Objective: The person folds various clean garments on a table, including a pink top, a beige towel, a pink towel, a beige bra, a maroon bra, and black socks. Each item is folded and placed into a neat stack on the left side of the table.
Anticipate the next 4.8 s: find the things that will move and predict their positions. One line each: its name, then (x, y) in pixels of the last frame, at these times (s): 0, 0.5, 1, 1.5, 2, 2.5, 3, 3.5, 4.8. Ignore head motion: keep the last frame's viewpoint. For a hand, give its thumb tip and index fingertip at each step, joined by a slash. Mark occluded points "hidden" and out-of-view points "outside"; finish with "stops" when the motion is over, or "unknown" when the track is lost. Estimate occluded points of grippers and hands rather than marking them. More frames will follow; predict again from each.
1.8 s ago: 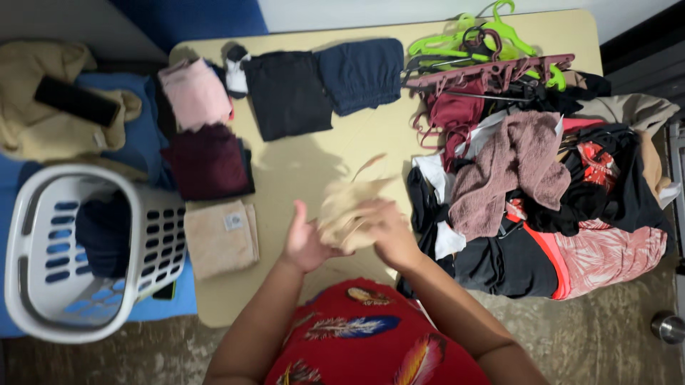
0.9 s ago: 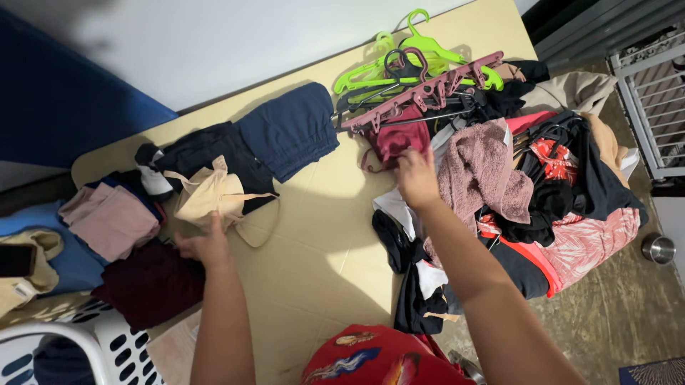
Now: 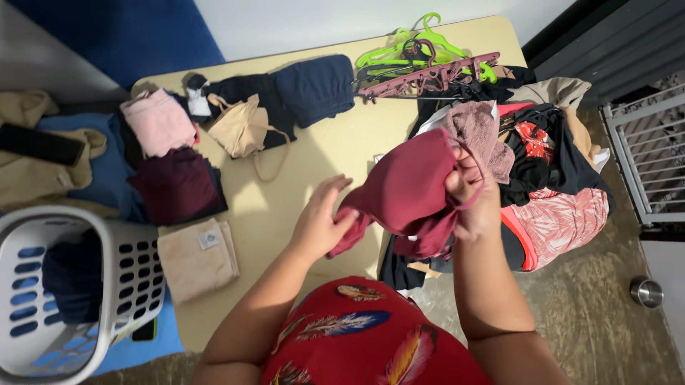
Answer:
maroon bra: (407, 190) (334, 210) (349, 246) (306, 256) (307, 271) (282, 240) (249, 146) (233, 153) (224, 149)
pink towel: (479, 137) (479, 137) (479, 137) (479, 137) (479, 137) (479, 137) (479, 137) (479, 137) (335, 223)
left hand: (353, 215)/(349, 182) (301, 204)/(311, 193) (322, 223)/(317, 209) (294, 228)/(319, 220) (315, 240)/(320, 230) (281, 238)/(280, 220) (233, 154)/(214, 147) (259, 172)/(239, 143) (330, 231)/(322, 220)
right hand: (447, 177)/(446, 154) (369, 211)/(373, 186) (354, 223)/(343, 213) (334, 285)/(305, 266) (326, 274)/(313, 268) (292, 231)/(284, 220) (265, 146)/(274, 141) (372, 187)/(380, 172) (321, 245)/(321, 234)

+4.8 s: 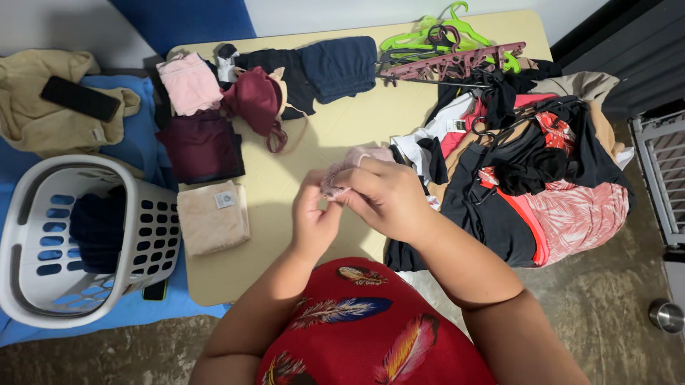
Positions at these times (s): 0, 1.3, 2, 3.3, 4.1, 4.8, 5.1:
pink towel: (353, 169) (420, 174) (291, 249) (345, 201) (328, 198) (310, 208) (300, 177)
left hand: (344, 191)/(338, 179) (235, 215)/(234, 200) (263, 180)/(268, 175) (288, 227)/(290, 222) (280, 213)/(268, 203) (251, 211)/(244, 206) (234, 211)/(223, 203)
right hand: (336, 196)/(337, 183) (562, 123)/(570, 131) (341, 242)/(340, 247) (376, 188)/(368, 171) (400, 193)/(400, 185) (390, 179)/(398, 173) (398, 191)/(402, 185)

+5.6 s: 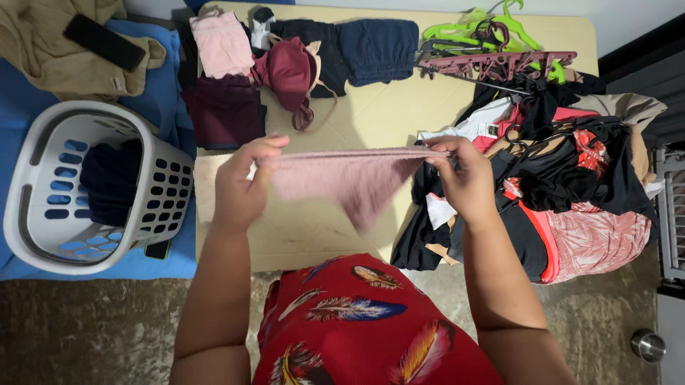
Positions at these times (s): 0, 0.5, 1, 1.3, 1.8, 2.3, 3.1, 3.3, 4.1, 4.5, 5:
pink towel: (351, 180) (338, 213) (337, 208) (338, 210) (359, 206) (367, 210) (365, 220) stops
beige towel: (211, 184) (211, 184) (211, 184) (211, 184) (211, 184) (211, 184) (239, 185) (301, 210) (311, 224) (335, 247) (296, 208)
left hand: (273, 161)/(276, 152) (293, 261)/(301, 253) (306, 219)/(279, 205) (307, 228)/(295, 217) (361, 242)/(361, 208) (353, 260)/(359, 231) (225, 202)/(228, 204) (283, 216)/(277, 214) (308, 205)/(309, 205) (319, 237)/(324, 235) (281, 222)/(271, 191)
right hand: (429, 154)/(436, 149) (393, 256)/(385, 242) (364, 220)/(372, 192) (342, 254)/(338, 221) (362, 217)/(368, 206) (355, 234)/(353, 209) (344, 204)/(351, 176) (333, 212)/(330, 192) (353, 236)/(341, 235) (367, 213)/(363, 205) (355, 208)/(354, 192)

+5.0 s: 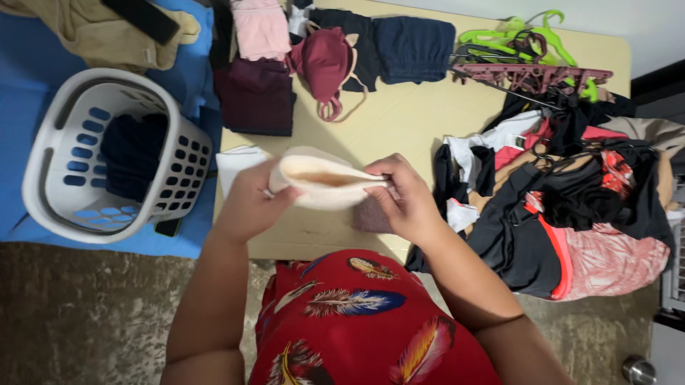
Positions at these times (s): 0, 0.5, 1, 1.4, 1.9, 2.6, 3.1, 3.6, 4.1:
beige towel: (326, 182) (323, 191) (325, 220) (324, 214) (331, 211) (375, 214) (337, 196) (291, 173) (280, 167)
white folded cloth: (238, 167) (238, 167) (238, 167) (238, 167) (238, 167) (238, 167) (244, 175) (221, 150) (241, 161)
left hand: (300, 199)/(293, 167) (293, 191)/(299, 174) (306, 268)/(315, 256) (309, 221)/(299, 214) (323, 204)/(316, 196) (324, 195)/(297, 183) (244, 195)/(226, 195) (231, 176)/(234, 163) (291, 198)/(260, 163)
right hand: (374, 193)/(376, 177) (352, 187)/(347, 175) (339, 267)/(330, 249) (341, 213)/(346, 212) (343, 205)/(362, 194) (384, 219)/(403, 215) (345, 200)/(359, 186) (292, 178)/(307, 161) (360, 221)/(362, 213)

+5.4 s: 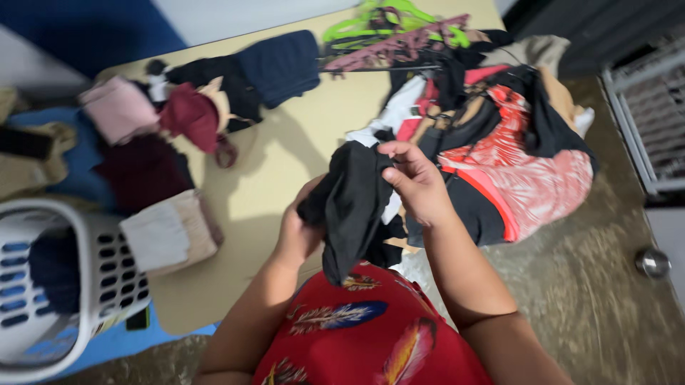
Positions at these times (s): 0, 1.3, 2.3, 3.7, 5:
small black garment: (348, 203) (280, 224) (269, 236) (279, 213) (293, 141)
left hand: (333, 215)/(324, 181) (276, 239)/(268, 229) (256, 223)/(266, 206) (282, 233)/(259, 222) (348, 203)/(343, 194)
right hand: (386, 176)/(386, 154) (326, 176)/(324, 175) (302, 226)/(304, 206) (294, 225)/(321, 207) (397, 176)/(397, 171)

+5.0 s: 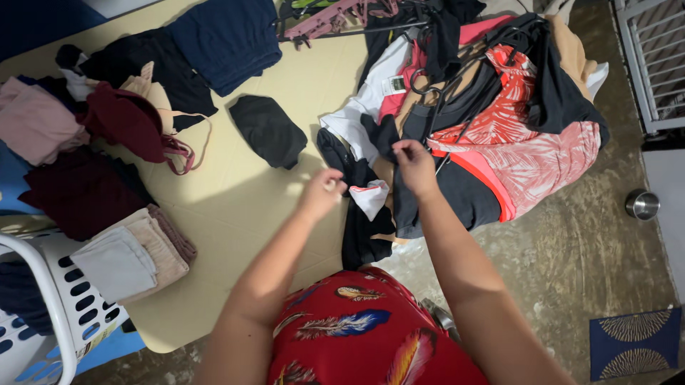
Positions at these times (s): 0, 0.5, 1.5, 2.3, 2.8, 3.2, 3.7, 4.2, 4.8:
white ankle sock: (369, 198) (357, 200) (301, 222) stops
black sock: (383, 136) (431, 177) (326, 199) (321, 210) (321, 210) (321, 210) (321, 210) (321, 210) (327, 191)
black sock: (333, 150) (333, 150) (333, 150) (310, 168) (250, 211) (241, 228) (272, 249) (198, 248) (202, 251)
black sock: (360, 171) (360, 171) (389, 192) (415, 198) (297, 213) (310, 238) (293, 230) (292, 181) (292, 181)
left hand: (343, 185)/(338, 174) (332, 199)/(326, 193) (348, 215)/(354, 209) (269, 170)/(285, 156) (199, 215)/(213, 206) (159, 222)/(171, 214) (265, 238)/(256, 228) (184, 252)/(174, 241) (187, 256)/(184, 245)
right hand: (395, 151)/(395, 145) (442, 190)/(436, 188) (412, 216)/(409, 204) (441, 188)/(443, 173) (299, 222)/(299, 210) (321, 192)/(307, 204) (318, 209)/(308, 204) (349, 202)/(357, 186) (383, 200)/(364, 175)

